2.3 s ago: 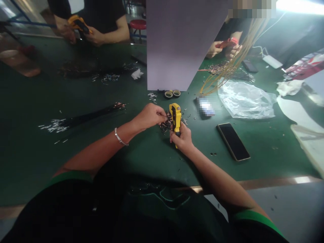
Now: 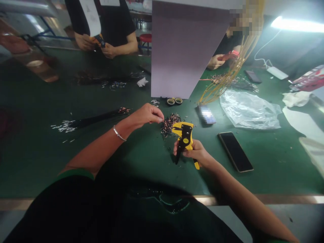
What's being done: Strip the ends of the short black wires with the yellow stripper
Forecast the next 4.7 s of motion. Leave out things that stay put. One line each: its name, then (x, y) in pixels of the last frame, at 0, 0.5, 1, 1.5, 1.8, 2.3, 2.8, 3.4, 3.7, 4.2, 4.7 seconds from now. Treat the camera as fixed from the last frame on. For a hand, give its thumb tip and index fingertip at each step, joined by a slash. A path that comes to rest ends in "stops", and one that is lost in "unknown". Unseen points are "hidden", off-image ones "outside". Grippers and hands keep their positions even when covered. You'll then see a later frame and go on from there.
yellow wire stripper: (186, 138) (185, 134) (184, 135) (183, 134) (183, 134) (183, 133) (180, 135) (178, 133) (177, 132) (174, 128) (175, 128)
short black wire: (165, 122) (165, 121) (165, 121) (165, 122) (164, 122) (164, 122) (162, 122) (161, 120) (162, 118) stops
right hand: (182, 154)/(177, 145) (182, 149)/(177, 142) (182, 151)/(175, 143) (181, 152)/(174, 143) (180, 152)/(174, 143) (178, 151)/(174, 144) (172, 149)/(173, 147) (168, 146)/(172, 144) (168, 145)/(172, 144) (166, 139)/(174, 139) (168, 138)/(175, 139)

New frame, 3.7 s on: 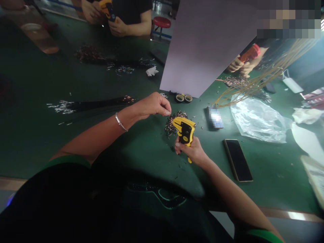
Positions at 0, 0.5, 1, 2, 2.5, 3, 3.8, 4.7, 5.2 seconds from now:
yellow wire stripper: (186, 132) (182, 127) (184, 128) (198, 126) (210, 125) (211, 126) (197, 128) (193, 126) (194, 125)
short black wire: (172, 115) (172, 111) (169, 112) (176, 113) (184, 128) (183, 128) (179, 114) (177, 110) (178, 111)
left hand: (169, 115)/(170, 115) (170, 112)/(171, 112) (170, 113)/(171, 113) (174, 112)/(175, 114) (180, 126)/(182, 132) (181, 127)/(181, 132) (175, 113)/(176, 116) (172, 108)/(172, 110) (173, 109)/(173, 111)
right hand: (174, 144)/(178, 144) (173, 138)/(179, 139) (175, 138)/(181, 139) (185, 138)/(186, 133) (192, 135)/(194, 131) (193, 136)/(194, 132) (185, 142)/(185, 132) (186, 144)/(181, 128) (185, 143)/(180, 128)

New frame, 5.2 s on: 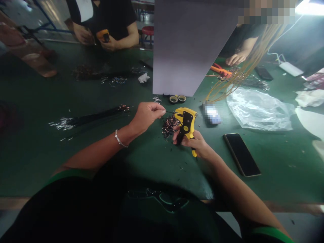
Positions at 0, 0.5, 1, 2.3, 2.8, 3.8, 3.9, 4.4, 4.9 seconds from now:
yellow wire stripper: (187, 124) (186, 126) (184, 127) (181, 128) (186, 126) (189, 125) (189, 125) (202, 120) (202, 123)
short black wire: (169, 113) (169, 114) (168, 114) (167, 113) (169, 114) (166, 112) (167, 113) (175, 130) (177, 132)
left hand: (164, 112)/(165, 114) (166, 114)/(166, 114) (166, 114)/(166, 115) (164, 113)/(164, 113) (164, 113)/(164, 114) (162, 111)/(164, 116) (162, 112)/(164, 117) (171, 128)/(173, 133) (173, 130)/(174, 135)
right hand: (182, 144)/(175, 130) (183, 147)/(174, 132) (181, 146)/(173, 133) (175, 141)/(175, 137) (176, 141)/(178, 137) (180, 141)/(179, 131) (179, 141)/(178, 131) (186, 134)/(188, 126) (187, 136)/(189, 132)

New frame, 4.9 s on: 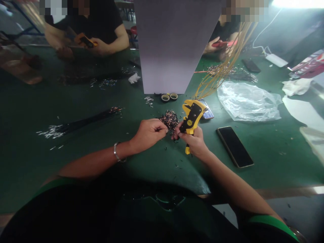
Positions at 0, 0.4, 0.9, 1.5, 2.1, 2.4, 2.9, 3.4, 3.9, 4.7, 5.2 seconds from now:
yellow wire stripper: (192, 119) (188, 120) (183, 121) (180, 120) (178, 120) (177, 121) (178, 121) (177, 122) (176, 122) (176, 125) (175, 127)
short black wire: (169, 130) (166, 130) (160, 117) (164, 123) (166, 123) (167, 123) (167, 124) (167, 124) (166, 124) (160, 114) (160, 116)
left hand: (165, 129)/(166, 134) (162, 128)/(164, 133) (157, 118)/(159, 121) (159, 120)/(159, 126) (162, 123)/(162, 130) (161, 124)/(163, 130) (162, 125)/(164, 130) (162, 125)/(164, 131) (163, 124)/(165, 129) (156, 114)/(158, 116) (157, 117)/(159, 117)
right hand: (178, 134)/(180, 130) (176, 133)/(179, 129) (173, 135)/(174, 126) (173, 141)/(170, 126) (173, 139)/(171, 132) (173, 139)/(171, 134) (173, 137)/(171, 132) (172, 137)/(172, 134) (172, 137)/(173, 135) (174, 146)/(168, 135) (174, 148)/(167, 137)

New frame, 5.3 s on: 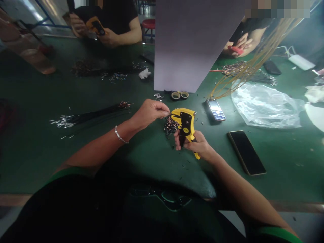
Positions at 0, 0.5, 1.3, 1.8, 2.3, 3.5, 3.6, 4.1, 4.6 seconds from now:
yellow wire stripper: (186, 126) (186, 127) (183, 128) (181, 127) (179, 125) (200, 119) stops
short black wire: (172, 114) (170, 115) (170, 114) (170, 112) (166, 111) (179, 128) stops
left hand: (168, 115)/(170, 115) (168, 115)/(169, 116) (168, 114)/(169, 116) (168, 113)/(169, 114) (166, 112)/(167, 113) (177, 129)/(175, 134) (178, 131)/(176, 135) (180, 133)/(177, 138) (178, 131)/(177, 135)
right hand: (184, 148)/(177, 136) (183, 148)/(178, 138) (178, 146)/(178, 140) (178, 145)/(177, 140) (178, 144)/(177, 139) (187, 134)/(188, 127) (187, 135)/(188, 129) (187, 138)/(189, 132) (187, 137)/(189, 131)

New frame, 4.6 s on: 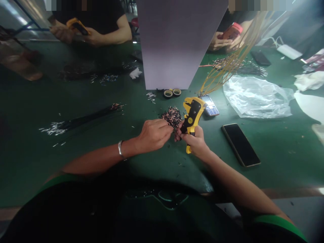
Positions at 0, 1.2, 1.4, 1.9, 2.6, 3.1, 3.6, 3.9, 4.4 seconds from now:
yellow wire stripper: (192, 117) (192, 117) (192, 117) (188, 120) (181, 123) stops
short black wire: (173, 128) (167, 129) (169, 128) (160, 110) (163, 111) stops
left hand: (170, 129)/(170, 134) (170, 129)/(172, 133) (169, 129)/(169, 133) (157, 111)/(159, 113) (158, 112)/(160, 115) (160, 114)/(163, 115) (158, 113)/(161, 115) stops
right hand: (180, 135)/(182, 129) (180, 134)/(182, 130) (180, 135)/(182, 129) (179, 139)/(177, 130) (174, 144)/(171, 133) stops

